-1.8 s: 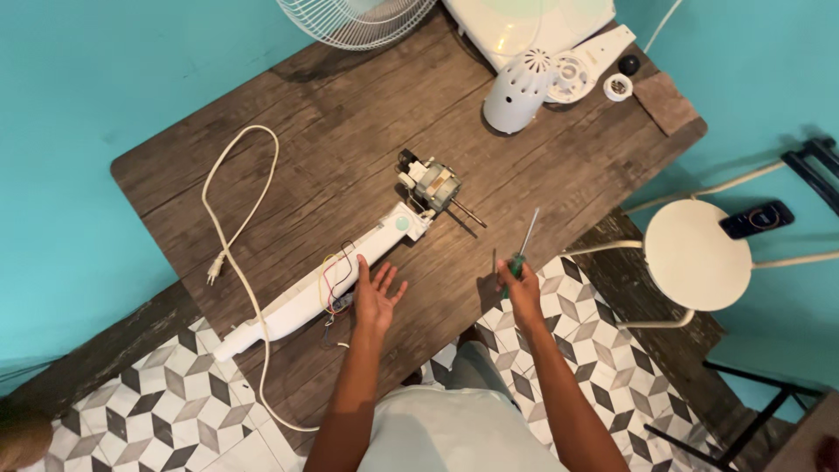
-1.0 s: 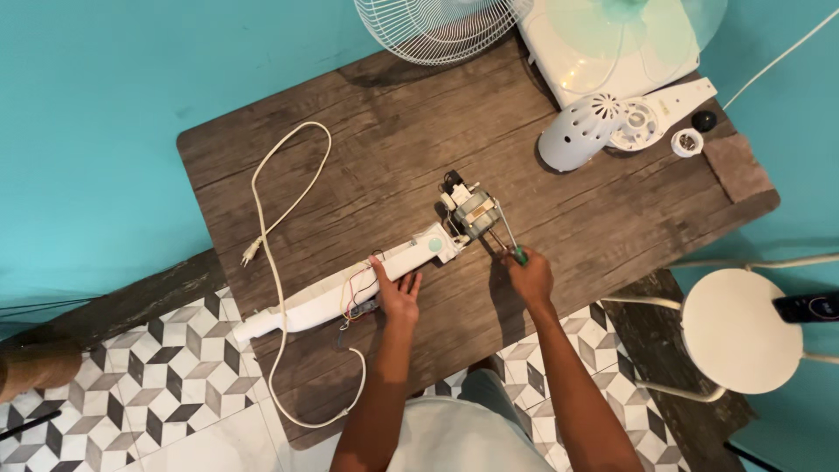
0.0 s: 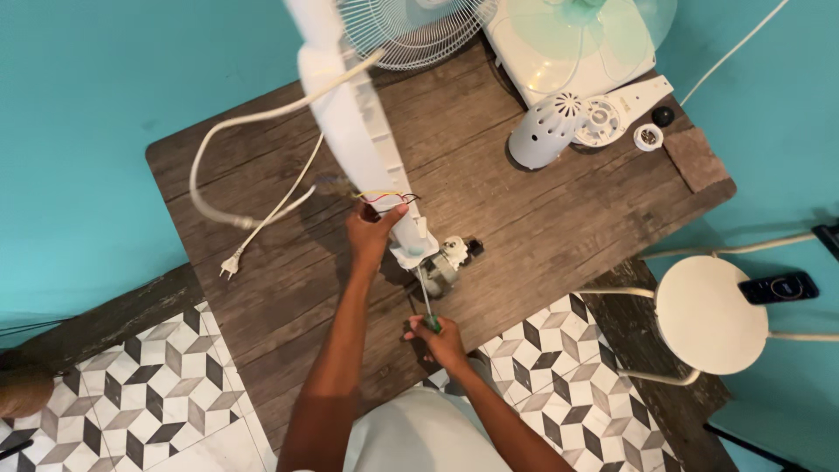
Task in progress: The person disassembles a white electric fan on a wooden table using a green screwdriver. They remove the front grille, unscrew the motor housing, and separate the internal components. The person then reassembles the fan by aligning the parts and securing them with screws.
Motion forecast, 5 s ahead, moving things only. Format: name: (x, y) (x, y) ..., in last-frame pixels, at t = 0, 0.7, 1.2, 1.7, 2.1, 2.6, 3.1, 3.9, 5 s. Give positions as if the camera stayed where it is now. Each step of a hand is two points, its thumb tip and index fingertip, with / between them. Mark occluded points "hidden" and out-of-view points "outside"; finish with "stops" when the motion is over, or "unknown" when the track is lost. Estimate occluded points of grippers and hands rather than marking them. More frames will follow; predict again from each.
white fan column with motor: (371, 151) (487, 187) (498, 193) (509, 192) (528, 212) (529, 210) (521, 192) (522, 206) (504, 162)
green-handled screwdriver: (429, 312) (531, 304) (526, 296) (576, 220) (617, 226) (642, 220) (785, 224) outside (540, 239)
white power cord: (216, 138) (368, 156) (361, 190) (411, 261) (448, 294) (469, 309) (564, 368) (430, 181) (374, 164)
left hand: (404, 208)/(392, 197) (465, 253)/(457, 220) (483, 270)/(460, 226) (502, 271)/(462, 216) (520, 285)/(497, 237) (521, 283)/(495, 234) (515, 271)/(474, 219) (518, 282)/(478, 226) (506, 242)/(469, 207)
right hand: (415, 323)/(412, 321) (506, 306)/(506, 305) (501, 296)/(502, 288) (540, 224)/(547, 189) (572, 215)/(584, 194) (594, 213)/(601, 183) (718, 185)/(723, 168) (556, 25)/outside (541, 225)/(549, 205)

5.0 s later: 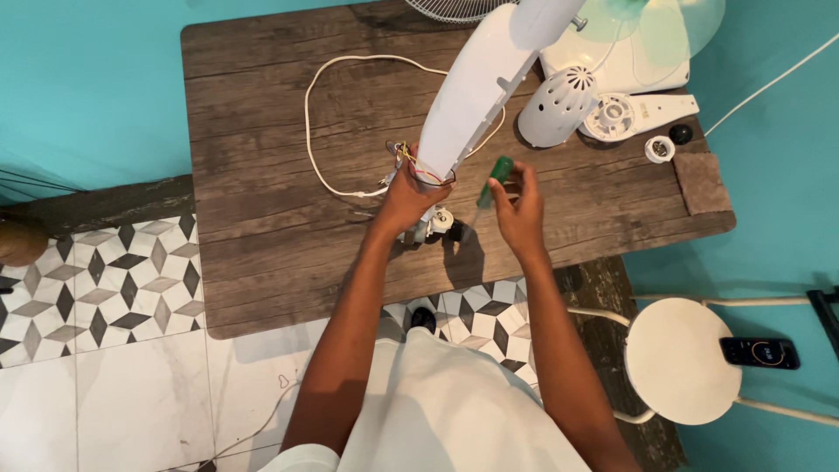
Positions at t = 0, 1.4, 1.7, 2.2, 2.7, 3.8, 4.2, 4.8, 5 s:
green-handled screwdriver: (486, 195) (463, 180) (461, 179) (460, 181) (455, 172) (464, 177) stops
left hand: (453, 186)/(430, 146) (455, 181)/(431, 142) (455, 180)/(429, 138) (450, 179)/(428, 138) (453, 179)/(434, 146) (453, 167)/(442, 148) (457, 171)/(446, 143) (454, 179)/(438, 143) (449, 187)/(425, 145)
right hand: (490, 181)/(504, 166) (471, 173)/(482, 151) (458, 171)/(477, 144) (458, 167)/(471, 152) (450, 167)/(464, 132) (465, 174)/(474, 149) (463, 160)/(477, 140) (458, 161)/(475, 129) (459, 170)/(467, 147)

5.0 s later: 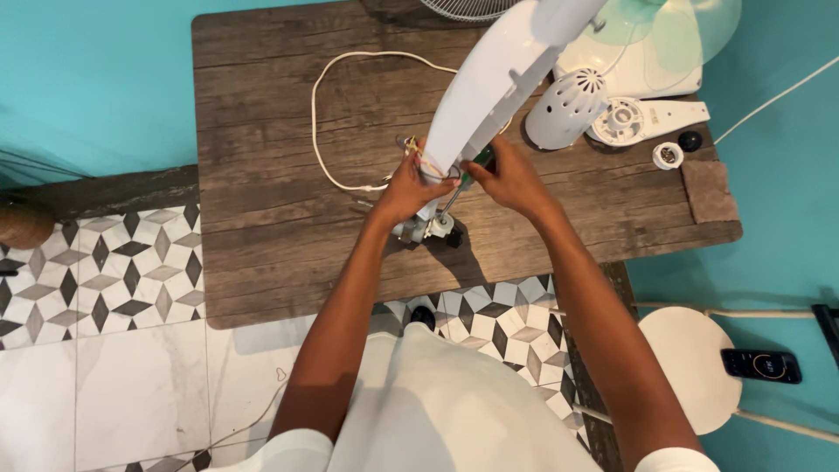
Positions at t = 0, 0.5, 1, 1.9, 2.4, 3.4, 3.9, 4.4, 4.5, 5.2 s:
white fan column with motor: (477, 98) (475, 106) (467, 109) (456, 96) (450, 94) (461, 98) (442, 96) (440, 101) (443, 100) (406, 99)
green-handled screwdriver: (468, 177) (469, 177) (465, 175) (463, 178) (454, 175) (461, 178) (451, 174) (458, 173) (455, 175) (465, 225)
left hand: (457, 185)/(434, 142) (460, 189)/(438, 145) (454, 190)/(435, 150) (449, 181)/(431, 149) (447, 177)/(430, 152) (456, 180)/(435, 142) (449, 173)/(426, 145) (447, 181)/(423, 148) (448, 182)/(425, 151) (429, 176)/(405, 159)
right hand: (467, 168)/(477, 145) (466, 174)/(475, 160) (459, 169)/(467, 145) (459, 173)/(474, 157) (447, 165)/(469, 145) (458, 164)/(476, 136) (448, 170)/(458, 148) (451, 165)/(466, 139) (451, 167)/(460, 143) (427, 231)/(432, 202)

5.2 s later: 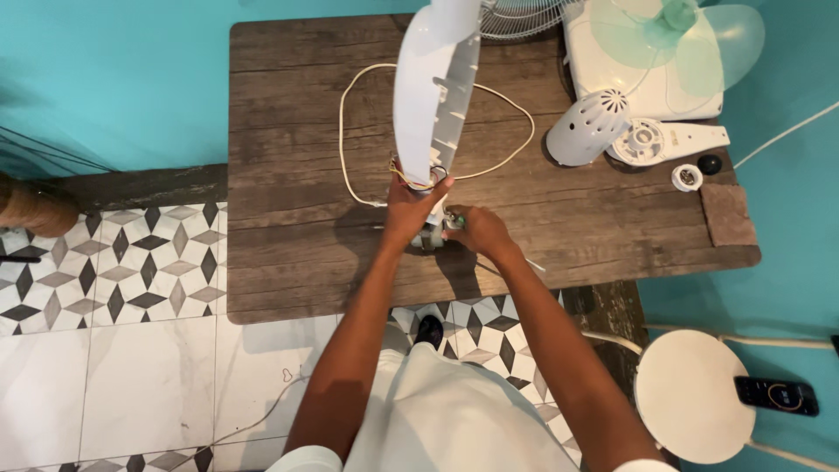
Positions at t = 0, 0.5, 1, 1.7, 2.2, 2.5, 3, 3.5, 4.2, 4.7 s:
white fan column with motor: (431, 108) (453, 117) (461, 135) (404, 113) (418, 108) (410, 102) (413, 100) (417, 101) (424, 98) (435, 98)
green-handled screwdriver: (480, 233) (480, 229) (486, 233) (487, 238) (487, 237) (500, 214) (480, 182) (471, 183) (465, 182) (455, 184)
left hand: (449, 183)/(426, 165) (463, 196)/(439, 170) (472, 208)/(446, 181) (443, 189)/(417, 178) (452, 184)/(432, 177) (447, 179)/(429, 172) (446, 177)/(425, 170) (446, 176)/(429, 169) (450, 175)/(434, 166) (455, 176)/(438, 165)
right hand: (442, 237)/(448, 209) (455, 227)/(457, 205) (469, 210)/(473, 217) (472, 213)/(475, 219) (470, 213)/(476, 221) (489, 188)/(494, 209) (477, 162)/(485, 157) (466, 162)/(472, 159) (461, 163)/(467, 159) (444, 169)/(461, 156)

